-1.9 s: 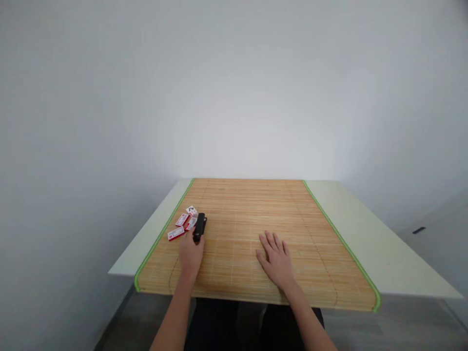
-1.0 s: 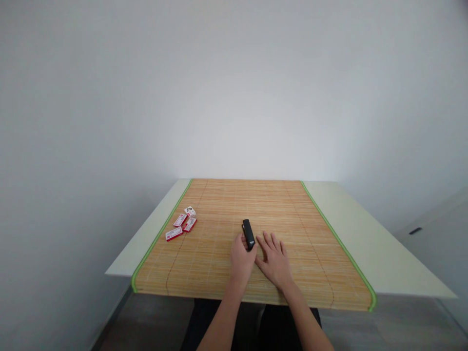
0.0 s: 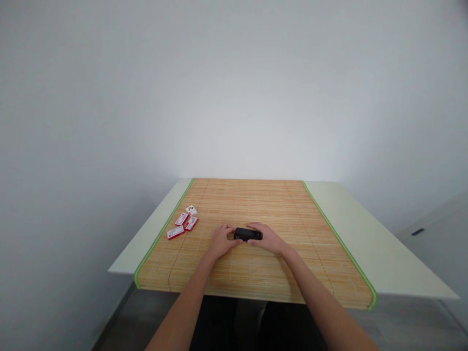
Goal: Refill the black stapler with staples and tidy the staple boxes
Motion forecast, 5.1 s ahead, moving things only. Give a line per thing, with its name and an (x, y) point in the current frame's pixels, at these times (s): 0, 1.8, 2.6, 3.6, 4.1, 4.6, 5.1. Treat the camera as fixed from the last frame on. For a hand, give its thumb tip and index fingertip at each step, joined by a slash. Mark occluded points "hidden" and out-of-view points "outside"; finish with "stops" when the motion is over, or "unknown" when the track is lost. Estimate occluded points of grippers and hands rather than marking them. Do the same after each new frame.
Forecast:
black stapler: (248, 234) (260, 235) stops
red and white staple box: (191, 223) (192, 221) (221, 251) (251, 258) (250, 257) (252, 257) (240, 258)
left hand: (242, 241)/(239, 233) (207, 226)/(203, 217) (219, 255)/(222, 244) (245, 265)/(244, 253) (234, 263)/(235, 254) stops
right hand: (250, 242)/(248, 227) (285, 241)/(290, 224) (286, 247)/(294, 228) (258, 267)/(255, 253) (260, 265)/(257, 254) (263, 263)/(260, 250) (245, 258)/(243, 260)

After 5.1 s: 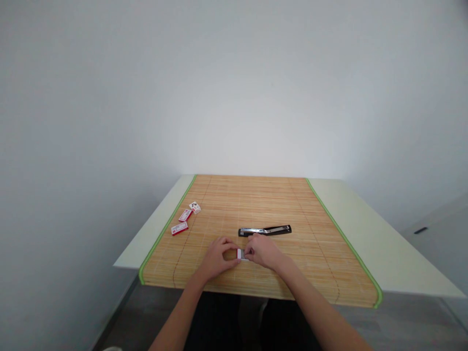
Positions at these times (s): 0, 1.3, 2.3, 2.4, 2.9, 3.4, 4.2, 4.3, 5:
red and white staple box: (244, 254) (255, 255) stops
silver strip of staples: hidden (265, 255) (266, 255) (264, 256) (262, 256) (266, 251) (264, 251) (259, 247) (249, 233)
left hand: (240, 261)/(240, 250) (240, 260)/(240, 250) (240, 260)/(240, 250) (240, 260)/(240, 250) (240, 260)/(240, 250) (240, 260)/(239, 250) (241, 259)/(241, 247) (239, 247)/(239, 239) (246, 241)/(244, 233)
right hand: (249, 254)/(247, 256) (266, 257)/(267, 255) (268, 258)/(267, 256) (267, 259)/(267, 257) (266, 260)/(266, 258) (265, 257)/(264, 251) (266, 253)/(266, 253) (263, 249)/(264, 249) (251, 235)/(252, 234)

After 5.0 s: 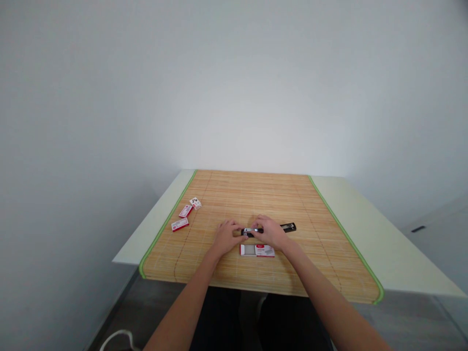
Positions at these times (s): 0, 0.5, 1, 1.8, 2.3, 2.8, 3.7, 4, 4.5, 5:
black stapler: (268, 230) (268, 231) (268, 231) (266, 232) (269, 232) (259, 231) (256, 230) (256, 230) (256, 231) (262, 231)
left hand: (248, 238)/(246, 230) (248, 237)/(245, 229) (248, 237)/(246, 230) (248, 237)/(246, 229) (248, 237)/(246, 230) (248, 238)/(246, 230) (241, 257)/(240, 246) (248, 257)/(246, 248) (250, 261)/(249, 244) (248, 257)/(241, 248)
right hand: (253, 232)/(254, 231) (252, 231)/(253, 230) (252, 232)/(253, 230) (272, 227)/(268, 219) (292, 236)/(289, 225) (269, 226)/(265, 217) (274, 258)/(271, 247) (267, 257)/(264, 248) (269, 244)/(269, 236) (270, 243)/(271, 227)

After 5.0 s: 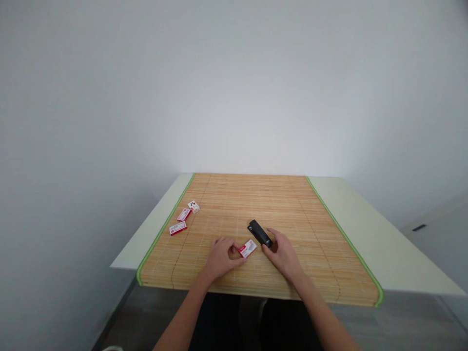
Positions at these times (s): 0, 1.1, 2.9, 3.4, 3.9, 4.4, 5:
black stapler: (260, 233) (264, 243) stops
red and white staple box: (178, 228) (178, 228) hidden (204, 237) (247, 240) (253, 249) (255, 250)
left hand: (246, 260)/(239, 251) (253, 259)/(246, 241) unknown
right hand: (268, 246)/(268, 230) (263, 256)/(268, 235) (265, 264)/(271, 239) (266, 264)/(270, 240) (266, 265)/(269, 240) (268, 264)/(268, 241) (268, 263)/(268, 244)

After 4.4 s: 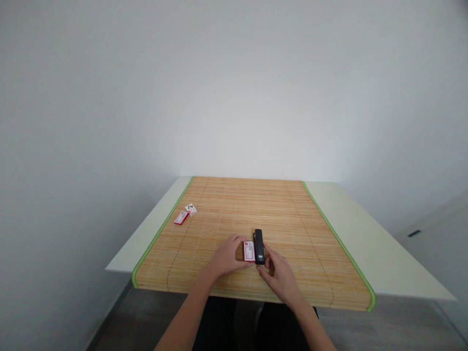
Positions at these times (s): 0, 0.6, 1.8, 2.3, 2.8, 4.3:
red and white staple box: (181, 217) (181, 217) (181, 219) (211, 232) (250, 251) (250, 253)
left hand: (252, 267)/(250, 243) (254, 269)/(253, 247) (186, 225)/(183, 210) unknown

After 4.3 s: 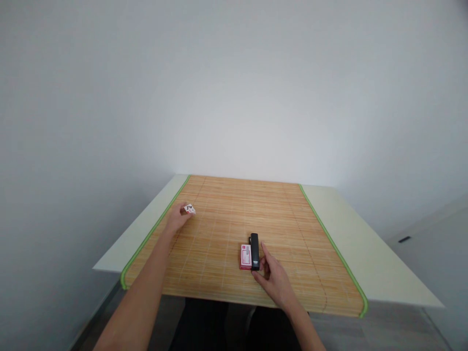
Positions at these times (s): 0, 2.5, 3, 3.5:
black stapler: (254, 251) (256, 250) (278, 251) (311, 250)
red and white staple box: (246, 255) (248, 256) (272, 256) (306, 255)
small white patterned staple box: (189, 209) (246, 239) (267, 240) (299, 239)
right hand: (257, 272)/(264, 244) (252, 270)/(254, 258) (276, 271)/(277, 263) (311, 269)/(308, 258)

